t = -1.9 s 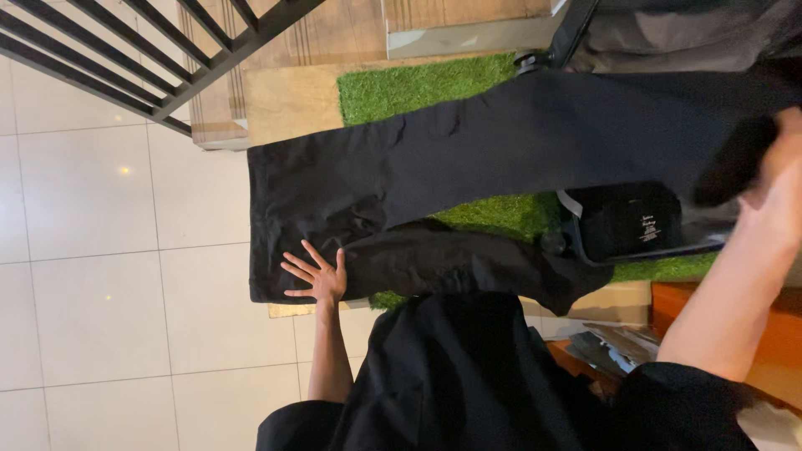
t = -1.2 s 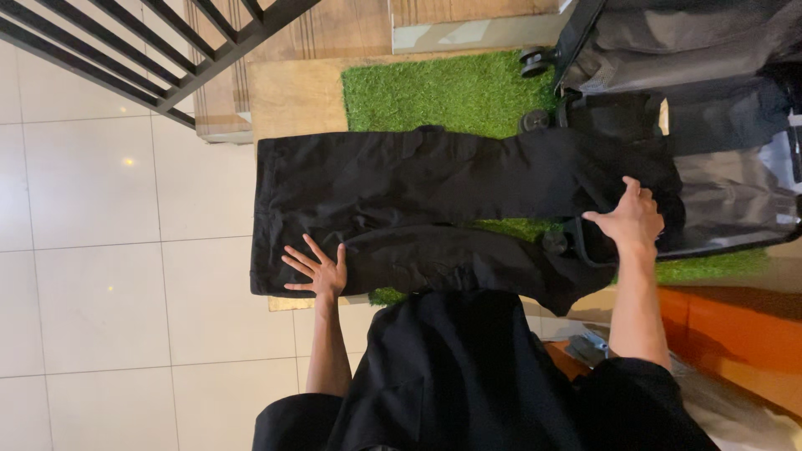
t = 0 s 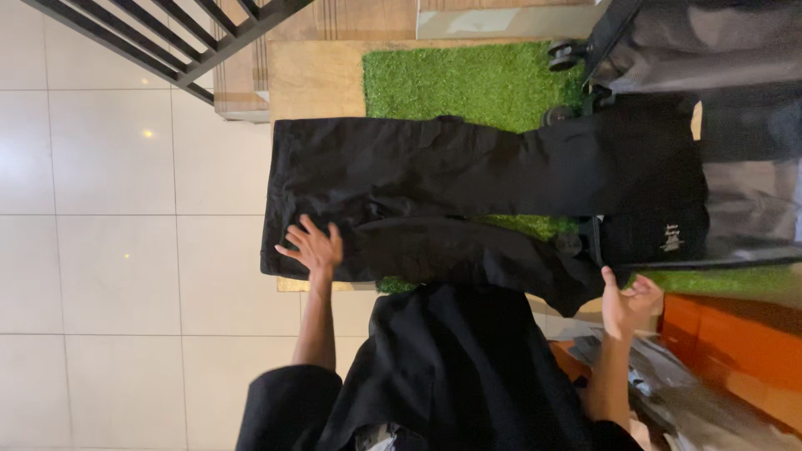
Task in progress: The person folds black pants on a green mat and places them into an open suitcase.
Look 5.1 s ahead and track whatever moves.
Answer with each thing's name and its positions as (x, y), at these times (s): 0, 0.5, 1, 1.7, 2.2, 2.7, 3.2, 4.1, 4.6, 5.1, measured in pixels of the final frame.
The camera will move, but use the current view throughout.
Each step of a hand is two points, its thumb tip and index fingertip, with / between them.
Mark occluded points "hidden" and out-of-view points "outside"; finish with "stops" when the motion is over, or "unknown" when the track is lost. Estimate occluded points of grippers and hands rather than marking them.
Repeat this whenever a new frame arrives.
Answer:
black cargo pants: (461, 194) (469, 190) (464, 189) (465, 196) (478, 204) (474, 201) (469, 197) (465, 163) (471, 178) (467, 176)
left hand: (333, 227)/(303, 219) (304, 198)/(269, 193) (290, 214)/(254, 223) (347, 218)/(322, 191) (326, 243)/(293, 227) (277, 230)/(266, 234) (289, 192)/(260, 172) (304, 127)/(282, 103) (306, 260)/(274, 264) (274, 258)/(274, 278)
right hand: (603, 270)/(635, 272) (585, 276)/(644, 280) (577, 284)/(601, 277) (666, 277)/(675, 276) (659, 260)/(705, 266) (697, 271)/(715, 273) (647, 173)/(673, 151) (622, 98)/(643, 73) (646, 262)/(692, 262) (678, 271)/(667, 279)

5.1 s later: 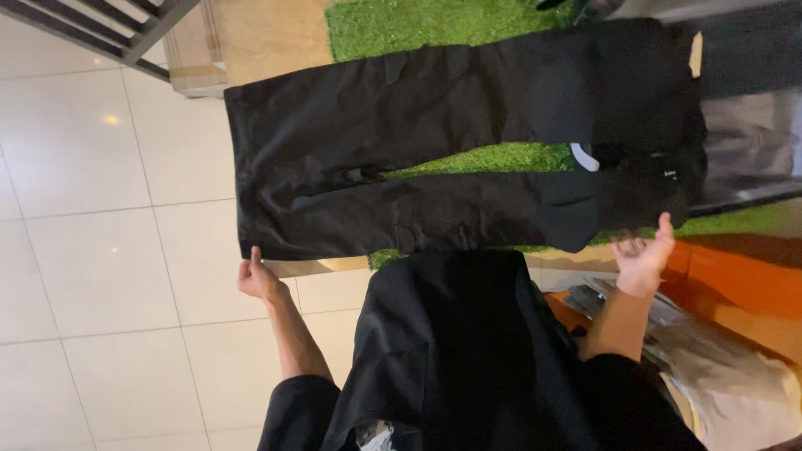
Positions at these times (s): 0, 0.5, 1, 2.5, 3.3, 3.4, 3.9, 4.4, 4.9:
black cargo pants: (449, 138) (451, 141) (450, 137) (450, 133) (462, 104) (462, 102) (456, 115) (457, 113) (455, 177)
left hand: (254, 248)/(257, 269) (274, 245)/(273, 257) (263, 237)/(231, 236) (243, 221)/(235, 217) (256, 138)/(219, 121) (277, 162)/(237, 154) (317, 186)/(323, 186) (314, 171)/(311, 169) (309, 231)/(304, 228)
right hand: (669, 213)/(656, 222) (663, 221)/(652, 220) (671, 251)/(696, 249) (780, 198)/(794, 191) (691, 61)/(732, 36) (668, 90)/(707, 68) (655, 133)/(653, 133) (627, 116)/(632, 126) (624, 186)/(635, 203)

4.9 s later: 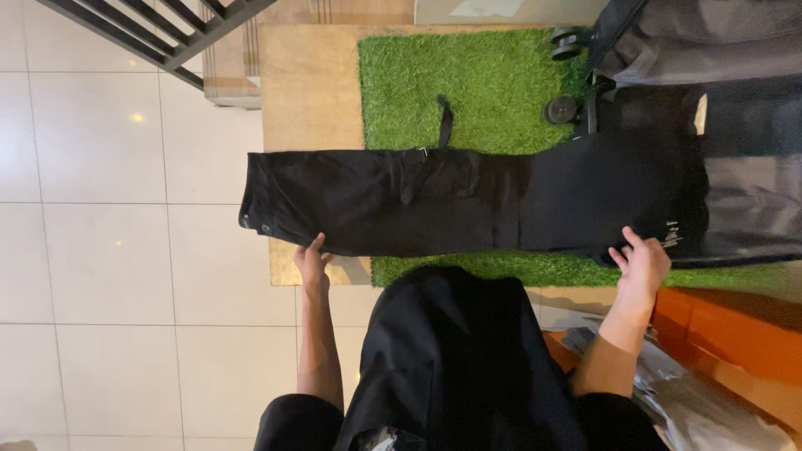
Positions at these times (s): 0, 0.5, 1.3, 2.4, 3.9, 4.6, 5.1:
left hand: (320, 235)/(316, 232) (307, 227)/(285, 226) (301, 228)/(282, 223) (301, 230)/(278, 224) (311, 210)/(276, 197) (455, 222)/(455, 185) (424, 214)/(415, 182)
right hand: (631, 227)/(641, 245) (683, 238)/(684, 245) (688, 235)/(691, 230) (680, 183)/(700, 179) (631, 201)/(670, 192) (511, 213)/(543, 182) (476, 226)/(493, 197)

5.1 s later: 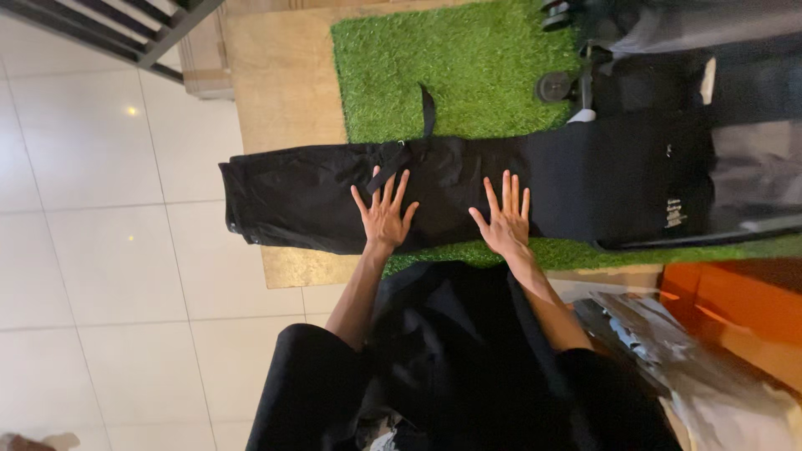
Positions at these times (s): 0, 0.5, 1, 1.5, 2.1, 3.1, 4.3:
black cargo pants: (461, 190) (470, 190) (476, 186) (485, 188) (485, 187) (480, 190) (467, 195)
left hand: (417, 203)/(404, 170) (422, 214)/(409, 182) (426, 211)/(411, 181) (552, 221)/(526, 184) (569, 217)/(553, 184) (568, 216)/(550, 184) (508, 227)/(510, 195)
right hand: (472, 210)/(487, 178) (554, 197)/(600, 167) (637, 186)/(678, 174) (671, 181)/(683, 170) (660, 190)/(671, 173) (663, 163)/(665, 148) (677, 165)/(684, 161)

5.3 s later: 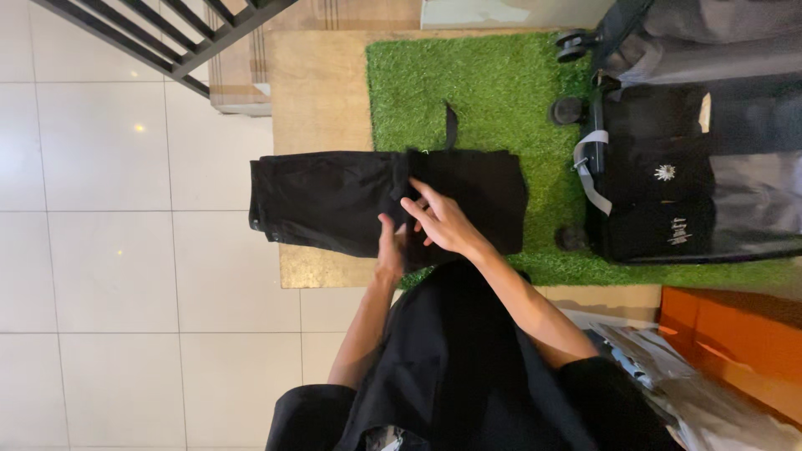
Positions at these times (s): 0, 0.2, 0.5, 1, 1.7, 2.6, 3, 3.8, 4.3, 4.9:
black cargo pants: (395, 204) (389, 203) (389, 202) (393, 205) (389, 196) (370, 189) (377, 196) (381, 194) (409, 212) (377, 215)
left hand: (386, 212)/(429, 212) (414, 223)/(412, 209) (410, 213)/(408, 204) (397, 215)/(376, 195) (439, 208)/(431, 175) (433, 203)/(419, 170) (451, 237)/(427, 216) (366, 246)/(345, 256) (364, 242)/(351, 258) (350, 246)/(332, 245)
right hand: (410, 202)/(415, 188) (421, 208)/(428, 182) (467, 211)/(490, 177) (466, 218)/(481, 180) (463, 195)/(472, 158) (455, 196)/(460, 158) (483, 217)/(468, 189) (389, 163)/(379, 145) (349, 192)/(336, 168) (328, 180)/(321, 176)

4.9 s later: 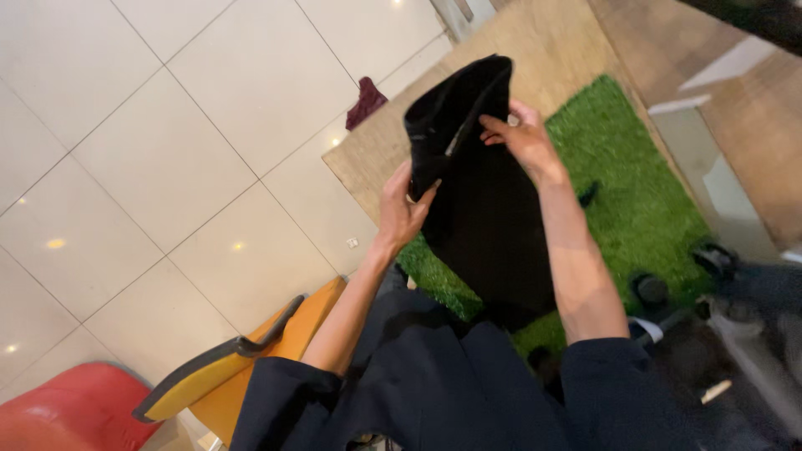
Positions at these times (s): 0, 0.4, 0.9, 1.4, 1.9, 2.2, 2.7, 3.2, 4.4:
black cargo pants: (479, 194) (509, 201) (513, 211) (517, 219) (522, 213) (532, 218) (535, 221) (512, 225) (472, 226)
left hand: (436, 187)/(427, 167) (457, 227)/(492, 195) (491, 258)/(518, 253) (498, 274)/(517, 261) (550, 258)/(589, 258) (560, 261)/(599, 253) (566, 258)/(603, 252) (532, 231)/(573, 208) (489, 221)/(527, 193)
right hand: (487, 121)/(486, 111) (562, 165)/(551, 153) (596, 242)/(576, 230) (577, 263)/(612, 267) (511, 244)/(551, 250) (529, 247)/(562, 249) (538, 249)/(571, 253) (494, 270)/(541, 264) (460, 281)/(467, 292)

